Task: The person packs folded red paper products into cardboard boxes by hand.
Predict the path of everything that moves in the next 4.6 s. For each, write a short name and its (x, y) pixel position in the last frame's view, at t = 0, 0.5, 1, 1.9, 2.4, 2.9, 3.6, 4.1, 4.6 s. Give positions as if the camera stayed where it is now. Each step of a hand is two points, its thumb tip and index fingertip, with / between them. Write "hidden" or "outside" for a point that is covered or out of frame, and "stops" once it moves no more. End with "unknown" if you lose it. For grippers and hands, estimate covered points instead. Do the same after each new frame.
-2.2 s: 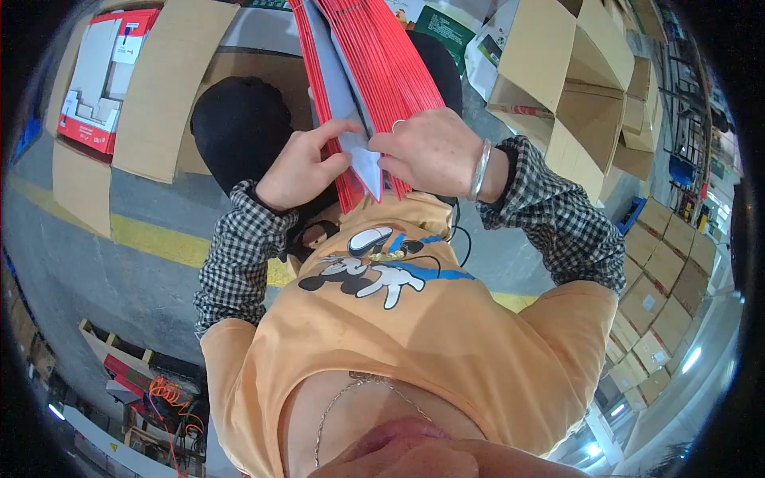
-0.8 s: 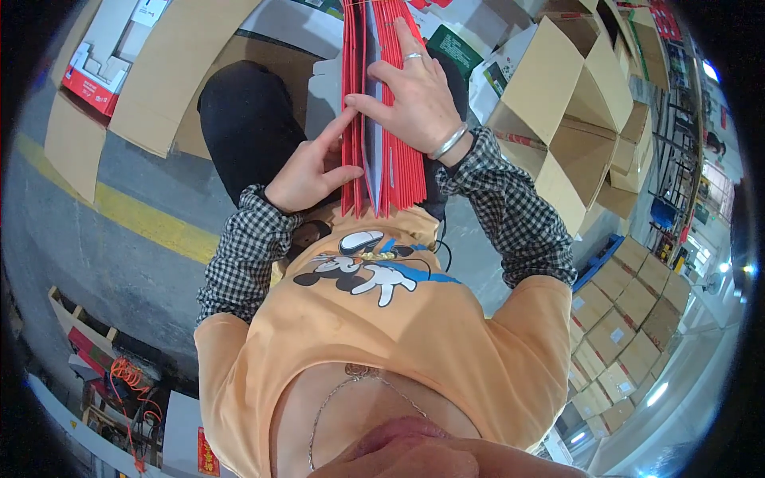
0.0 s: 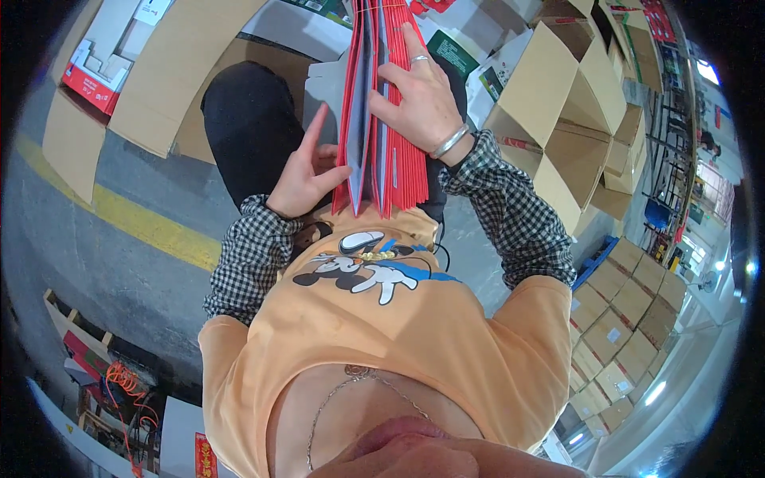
stack of folded red and white cartons: (382, 108) (388, 103) (380, 105) (352, 62) (251, 111) (236, 105) (250, 126) (171, 87) hidden
left hand: (349, 170)/(331, 112) (366, 172)/(358, 127) (337, 161)/(337, 114) (352, 112)/(347, 88) (241, 163)/(228, 112) (197, 189)/(200, 170) (197, 181)/(204, 161) (125, 187)/(118, 163) unknown
right hand: (372, 93)/(382, 71) (375, 99)/(387, 75) (371, 97)/(385, 71) (418, 80)/(365, 53) (433, 48)/(418, 5) outside (330, 71)/(314, 74) (266, 14)/(273, 0) (312, 47)/(315, 48)

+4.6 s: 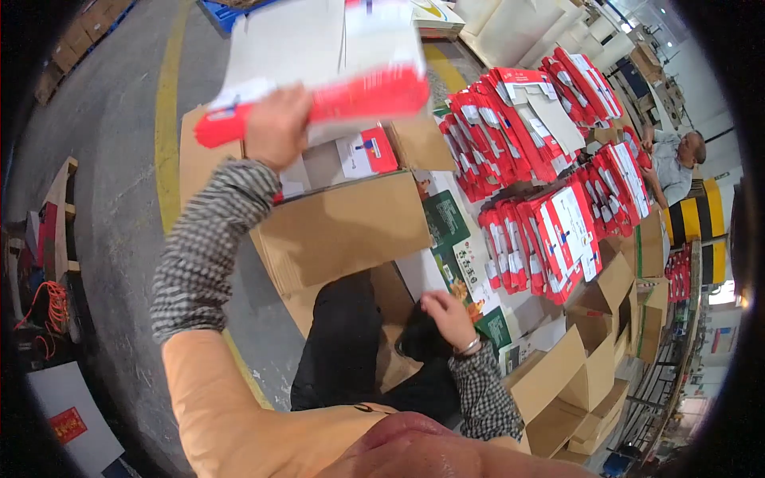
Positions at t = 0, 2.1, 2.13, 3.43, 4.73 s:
stack of folded red and white cartons: (320, 72) (321, 120) (322, 121) (313, 133) (332, 133)
brown cardboard box with green tape: (329, 167) (329, 167) (329, 167) (329, 167) (327, 143)
left hand: (303, 123)/(310, 103) (314, 144)/(315, 142) (314, 142)/(316, 141) (226, 143)/(215, 144) (312, 163)/(300, 144)
right hand: (426, 300)/(425, 297) (408, 332)/(414, 330) (409, 332)/(415, 330) (388, 124)/(401, 123) (430, 203)/(435, 210)

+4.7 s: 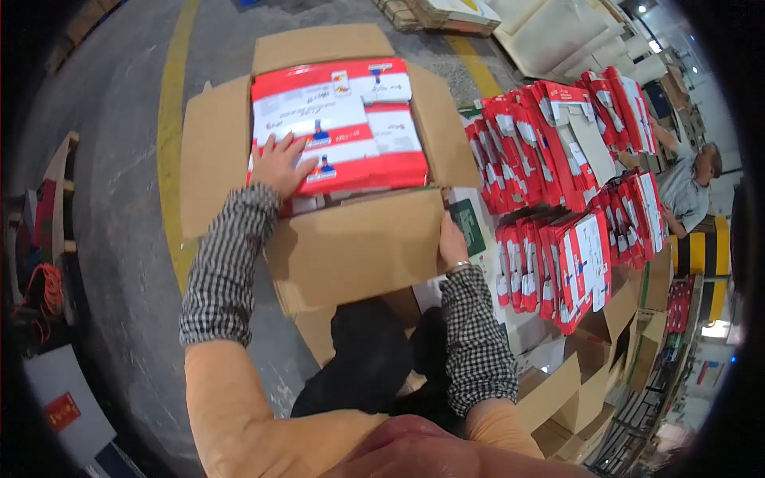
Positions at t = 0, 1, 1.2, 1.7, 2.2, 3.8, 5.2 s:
stack of folded red and white cartons: (337, 129) (326, 94) (326, 94) (326, 94) (326, 94) hidden hidden
brown cardboard box with green tape: (338, 161) (330, 142) (319, 132) (318, 143) stops
left hand: (313, 163)/(300, 139) (204, 109)/(201, 88) (289, 159)/(283, 124) (302, 74)/(288, 54) (315, 87)/(299, 68) (306, 126)/(302, 114) (341, 168)/(323, 144)
right hand: (440, 213)/(442, 218) (353, 151)/(366, 119) (331, 153)/(340, 125) (327, 171)/(335, 144) unknown

